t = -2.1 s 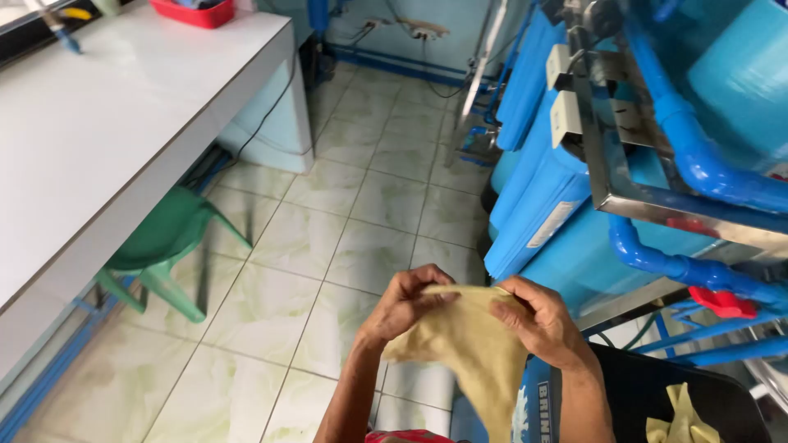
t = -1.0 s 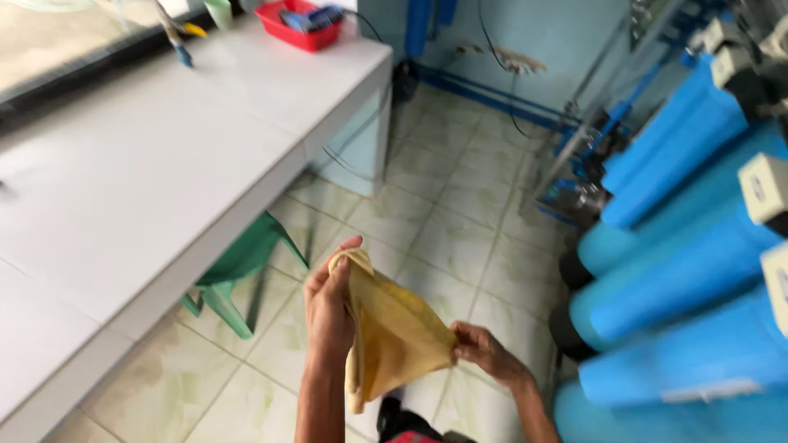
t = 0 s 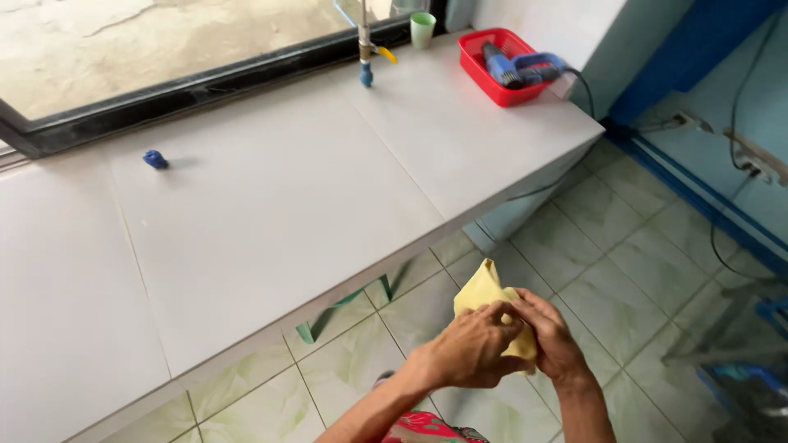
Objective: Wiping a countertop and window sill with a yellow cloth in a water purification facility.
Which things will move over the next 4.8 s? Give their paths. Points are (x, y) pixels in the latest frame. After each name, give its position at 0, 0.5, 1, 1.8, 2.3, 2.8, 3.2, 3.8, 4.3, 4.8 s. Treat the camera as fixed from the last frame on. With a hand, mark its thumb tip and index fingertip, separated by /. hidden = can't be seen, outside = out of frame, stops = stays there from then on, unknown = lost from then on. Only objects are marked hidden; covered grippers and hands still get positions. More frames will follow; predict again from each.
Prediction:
yellow cloth: (488, 302) (463, 257) (445, 81) (407, 165) (401, 162) (371, 101) (366, 97) (394, 167) (420, 206) (383, 161)
left hand: (520, 360)/(513, 341) (445, 215)/(441, 205) (418, 106)/(416, 96) (381, 158)/(361, 133) (399, 175)/(391, 169) (365, 106)/(360, 99) (359, 99)/(350, 84) (393, 179)/(386, 170) (418, 226)/(413, 217) (378, 174)/(367, 157)
right hand: (516, 297)/(500, 293) (507, 216)/(492, 217) (475, 97)/(475, 91) (420, 145)/(408, 124) (401, 172)/(400, 169) (369, 103)/(368, 101) (366, 104)/(360, 93) (399, 182)/(391, 168) (425, 221)/(428, 215) (373, 168)/(379, 164)

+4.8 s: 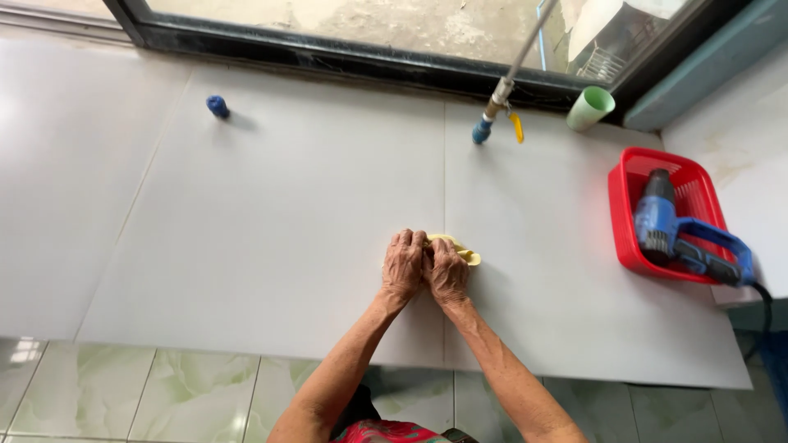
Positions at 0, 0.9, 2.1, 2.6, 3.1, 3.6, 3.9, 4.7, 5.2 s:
yellow cloth: (438, 249) (429, 102) (397, 263) (400, 184) (402, 95) (404, 96) (402, 143) (375, 311) (364, 259)
left hand: (424, 259)/(423, 237) (415, 103)/(417, 91) (376, 288)/(383, 270) (389, 194)/(392, 178) (401, 102)/(402, 88) (393, 108)/(396, 94) (391, 151)/(396, 144) (359, 334)/(367, 310) (357, 269)/(355, 251)
right hand: (423, 249)/(433, 248) (421, 101)/(425, 97) (390, 282)/(395, 270) (393, 190)/(398, 187) (402, 91)/(406, 93) (401, 101)/(405, 95) (397, 153)/(402, 144) (368, 330)/(373, 319) (357, 263)/(363, 260)

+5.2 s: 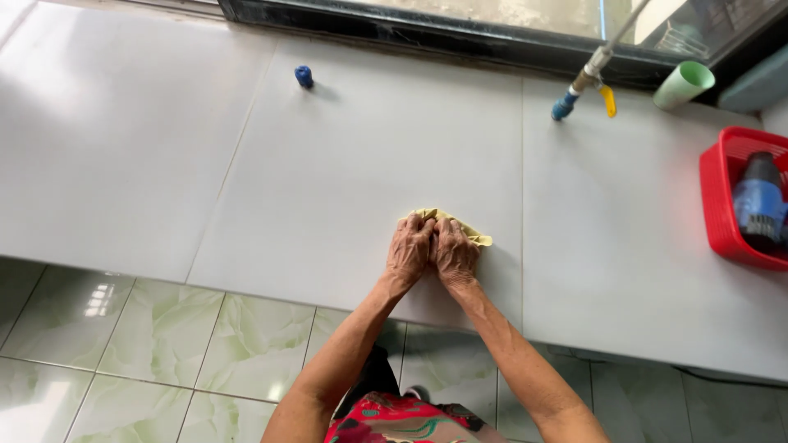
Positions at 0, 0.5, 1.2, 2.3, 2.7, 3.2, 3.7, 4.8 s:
yellow cloth: (441, 225) (448, 110) (470, 62) (510, 65) (475, 61) (406, 42) (419, 71) (405, 157)
left hand: (434, 235)/(433, 218) (439, 120)/(443, 108) (460, 68)/(464, 55) (509, 78)/(510, 73) (461, 66)/(462, 63) (392, 53)/(394, 41) (409, 80)/(409, 66) (388, 172)/(397, 154)
right hand: (435, 229)/(440, 227) (444, 111)/(447, 113) (464, 66)/(468, 65) (513, 72)/(516, 70) (465, 62)/(470, 62) (399, 45)/(402, 43) (414, 77)/(415, 73) (397, 165)/(402, 159)

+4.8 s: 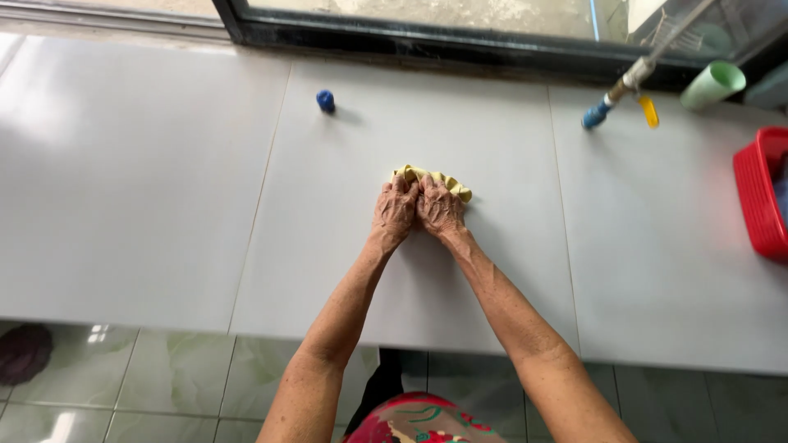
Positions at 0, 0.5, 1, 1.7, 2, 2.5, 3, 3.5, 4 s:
yellow cloth: (428, 183) (462, 285) (481, 331) (508, 244) (507, 174) (513, 96) (519, 101) (533, 165) (575, 313)
left hand: (411, 200)/(419, 181) (439, 306)/(450, 283) (460, 338)/(465, 324) (496, 257)/(501, 238) (494, 185)/(499, 168) (504, 106)/(509, 96) (513, 110)/(516, 98) (522, 176)/(528, 160) (555, 332)/(569, 306)
right hand: (419, 192)/(425, 185) (451, 297)/(458, 288) (471, 346)/(476, 336) (501, 259)/(501, 255) (500, 185)/(499, 181) (513, 104)/(513, 102) (517, 109)/(521, 105) (526, 174)/(531, 169) (569, 333)/(573, 320)

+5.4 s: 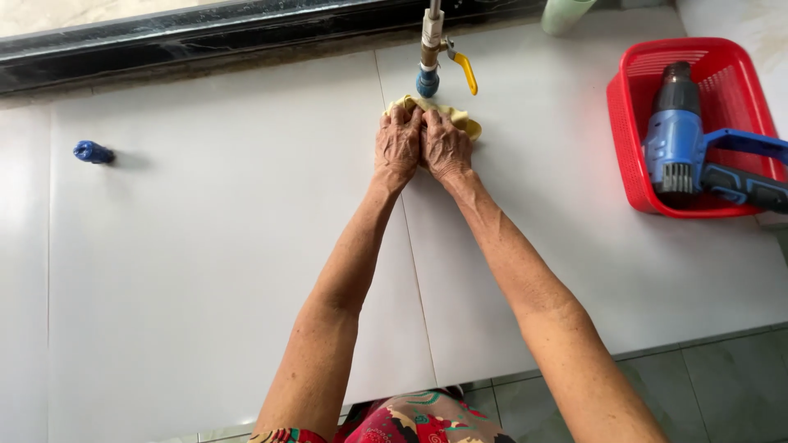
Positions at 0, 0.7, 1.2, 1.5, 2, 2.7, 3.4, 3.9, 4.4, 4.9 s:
yellow cloth: (427, 119) (464, 321) (474, 330) (469, 246) (472, 116) (472, 191) (500, 320) (484, 276) (473, 195) (507, 321)
left hand: (416, 133)/(420, 108) (451, 342)/(456, 316) (466, 348)/(466, 328) (460, 263)/(462, 239) (461, 136)/(459, 115) (465, 206)/(463, 184) (487, 345)/(490, 321) (475, 300)/(477, 273) (465, 213)/(466, 193) (498, 341)/(503, 318)
right hand: (421, 125)/(426, 121) (461, 336)/(463, 327) (470, 346)/(471, 342) (467, 255)/(470, 252) (464, 121)/(465, 114) (471, 203)/(471, 199) (496, 338)/(501, 332) (482, 285)/(483, 284) (469, 207)/(469, 198) (508, 338)/(510, 333)

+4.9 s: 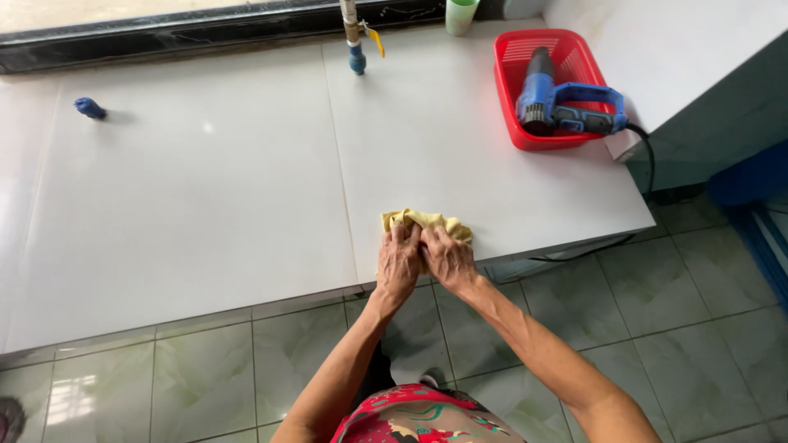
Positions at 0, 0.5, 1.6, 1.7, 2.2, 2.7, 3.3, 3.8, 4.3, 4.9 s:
yellow cloth: (424, 229) (430, 189) (437, 109) (442, 120) (483, 207) (598, 221) (525, 211) (438, 182) (456, 166) (391, 139)
red plastic basket with blue heat gun: (552, 89) (552, 89) (552, 89) (552, 89) (552, 89) (552, 89) (552, 89) (552, 89) (558, 97) (536, 154)
left hand: (417, 247)/(420, 226) (423, 201)/(427, 182) (430, 122)/(434, 100) (437, 135)/(440, 113) (478, 221)/(479, 198) (598, 238)/(594, 221) (507, 228)/(516, 208) (409, 176)/(416, 155) (464, 197)/(461, 168) (371, 120)/(377, 122)
right hand: (424, 243)/(426, 240) (429, 195)/(430, 195) (436, 117)/(435, 115) (441, 129)/(439, 126) (482, 222)/(485, 218) (604, 239)/(601, 234) (516, 224)/(519, 217) (533, 166)/(531, 171) (554, 152)/(550, 155) (558, 221)/(553, 224)

